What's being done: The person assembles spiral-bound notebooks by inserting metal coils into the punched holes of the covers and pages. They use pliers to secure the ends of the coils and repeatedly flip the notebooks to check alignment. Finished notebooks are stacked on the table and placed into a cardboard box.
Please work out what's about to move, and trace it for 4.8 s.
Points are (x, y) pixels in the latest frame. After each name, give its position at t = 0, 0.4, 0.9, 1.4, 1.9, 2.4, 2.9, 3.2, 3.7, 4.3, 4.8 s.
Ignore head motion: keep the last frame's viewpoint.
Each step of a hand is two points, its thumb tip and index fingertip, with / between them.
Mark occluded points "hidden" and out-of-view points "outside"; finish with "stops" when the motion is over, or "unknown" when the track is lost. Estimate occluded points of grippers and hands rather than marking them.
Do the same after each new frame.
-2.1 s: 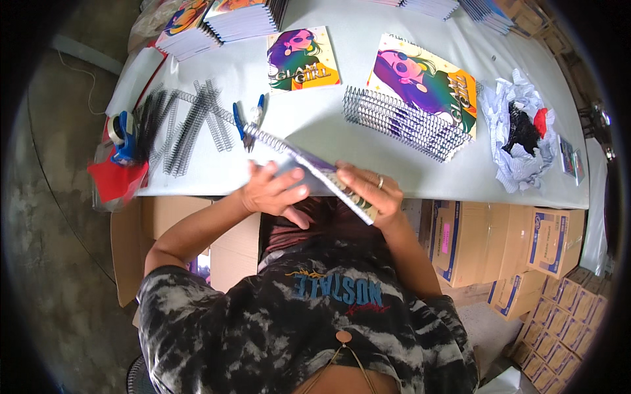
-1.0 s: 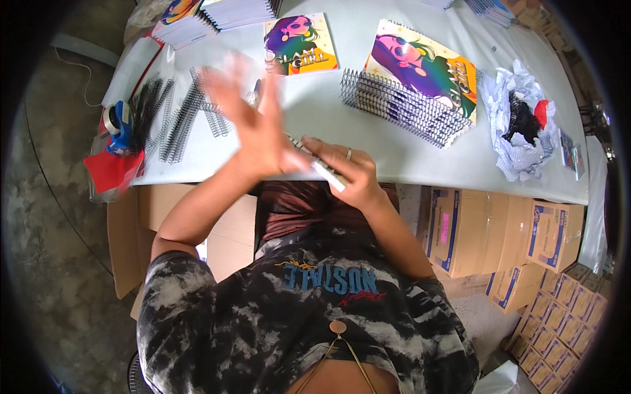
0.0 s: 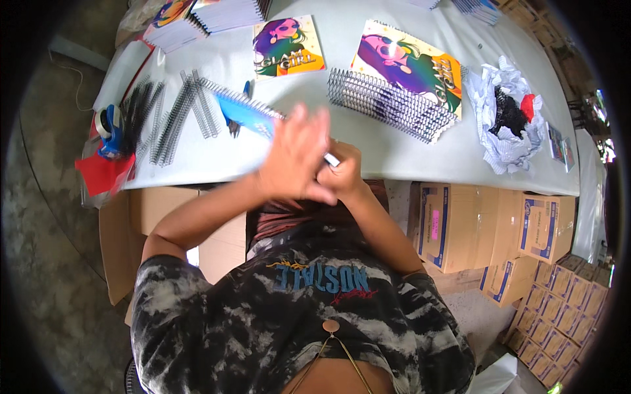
yellow Glam Girl notebook: (256, 118) (270, 117) (283, 161) (348, 85) (409, 63) stops
yellow Glam Girl notebook: (288, 46) (288, 46) (288, 46) (288, 46) (288, 46) (283, 49) (292, 113) (281, 126) (283, 114) (318, 125) (315, 119)
black spiral coil: (258, 106) (271, 110) (289, 117) hidden hidden hidden hidden hidden hidden hidden hidden
left hand: (333, 201)/(332, 134) (324, 210)/(290, 144) (258, 123)/(264, 112) (315, 72)/(308, 56) (358, 54)/(351, 58) (285, 33)/(271, 19) (304, 100)/(298, 74) (245, 69)/(255, 59) (221, 54)/(239, 37) (209, 87)/(204, 81) (173, 65)/(174, 63)
right hand: (303, 160)/(304, 129) (296, 149)/(295, 118) (282, 129)/(284, 119) (432, 80)/(463, 60) (453, 96)/(455, 91) (445, 111)/(461, 107) (273, 168)/(268, 140) (274, 175)/(264, 159) (327, 152)/(322, 141) (360, 142)/(361, 128) (363, 133)/(361, 113)

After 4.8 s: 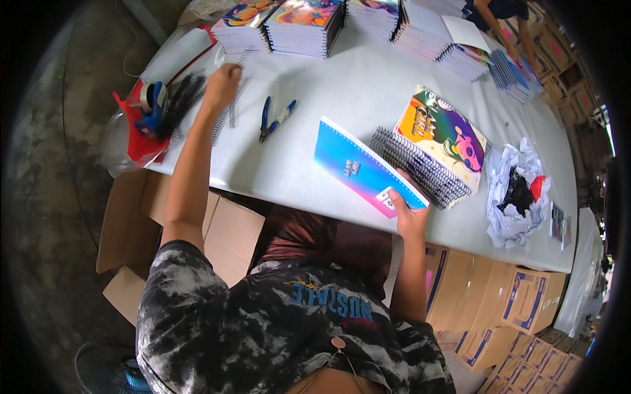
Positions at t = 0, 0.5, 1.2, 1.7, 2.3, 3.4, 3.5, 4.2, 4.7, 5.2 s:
yellow Glam Girl notebook: (363, 169) (364, 168) (365, 170) (357, 179) (330, 196) (336, 203) (334, 204) (330, 169) (311, 154) (300, 199)
black spiral coil: (235, 74) (311, 119) (312, 112) (316, 126) (286, 147) (261, 138) (293, 153) (317, 145) (309, 143) (285, 151)
left hand: (239, 69)/(238, 67) (307, 114)/(297, 134) (316, 130)/(324, 117) (336, 154)/(336, 95) (298, 154)/(268, 104) (317, 212)/(325, 158) (323, 212)/(329, 163) (328, 260)/(354, 212) (361, 240)/(372, 172) (265, 156)/(270, 147)
right hand: (393, 190)/(396, 172) (394, 189)/(397, 173) (392, 191)/(393, 178) (382, 200)/(383, 183) (346, 214)/(349, 198) (345, 209)/(348, 192) (341, 210)/(343, 191) (349, 199)/(355, 179) (334, 212)/(338, 186) (295, 158)/(294, 154)

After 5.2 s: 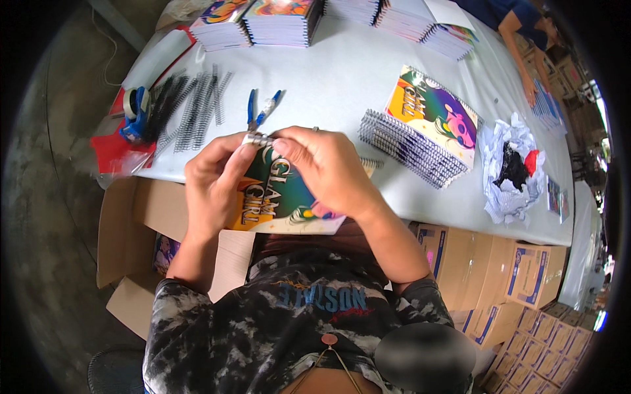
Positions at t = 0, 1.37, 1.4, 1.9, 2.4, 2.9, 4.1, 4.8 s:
yellow Glam Girl notebook: (291, 189) (438, 113) (437, 111) (433, 97) (441, 91) stops
stack of spiral-bound notebooks: (414, 144) (419, 142) (418, 140) (421, 123) (418, 117) stops
open cardboard box: (163, 241) (163, 241) (163, 241) (163, 241) (163, 241) (157, 266) (156, 228) (159, 222)
stack of unbound notebooks: hidden hidden hidden hidden (160, 252) (160, 252) (177, 255) (174, 258)
left hand: (249, 148)/(254, 138) (375, 96)/(370, 98) (371, 95)/(366, 97) (370, 75)/(372, 97) (247, 151)/(228, 140) (177, 220)/(182, 209) (183, 260)/(188, 243) (181, 260)/(188, 243)
right hand: (282, 147)/(281, 144) (462, 160)/(472, 155) (464, 162)/(474, 158) (461, 145)/(454, 142) (464, 165)/(489, 179) (193, 230)/(180, 204) (189, 207)/(177, 210) (188, 211)/(174, 214)

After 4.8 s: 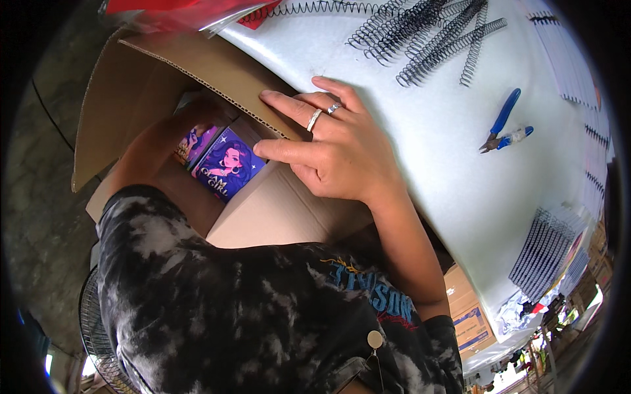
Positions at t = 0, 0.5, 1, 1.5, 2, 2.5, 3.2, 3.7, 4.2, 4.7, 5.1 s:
open cardboard box: (222, 143) (217, 138) (228, 183) (252, 158) (248, 209) (298, 289) stops
stack of unbound notebooks: (197, 133) (212, 121) (199, 130) (206, 131) (183, 134) (216, 291) (562, 141) stops
blue-handled pliers: (505, 126) (505, 126) (505, 126) (505, 126) (505, 126) (505, 126) (505, 126) (494, 88) (575, 130) stops
purple and blue notebook: hidden hidden hidden hidden hidden hidden (553, 96) (541, 91) (513, 223) (488, 190) (495, 212)
left hand: (204, 135)/(224, 115) (212, 117)/(232, 97) (202, 129)/(231, 108) (204, 127)/(236, 109) (188, 147)/(206, 113) unknown
right hand: (294, 154)/(266, 151) (294, 146)/(277, 143) (296, 139)/(272, 139) (285, 144)/(265, 146) (290, 131)/(263, 134) (315, 199)/(321, 135) (487, 270)/(504, 259) (536, 157)/(544, 145) (512, 295)/(524, 299) (507, 267)/(512, 263) (513, 281)/(522, 273)

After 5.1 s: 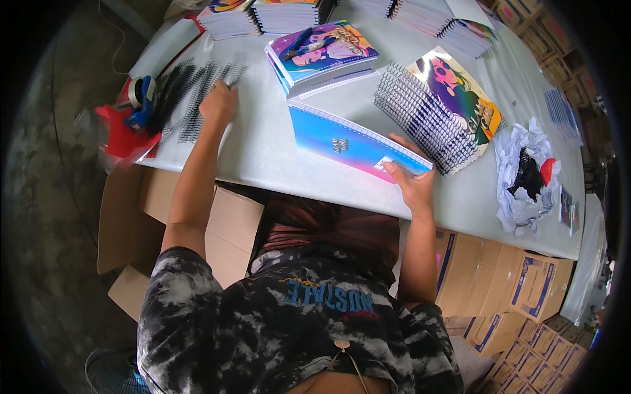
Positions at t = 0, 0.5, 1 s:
black spiral coil: (233, 79) (254, 65) (288, 99)
left hand: (236, 88)/(221, 86) (248, 91)/(263, 87) (282, 96)/(280, 117)

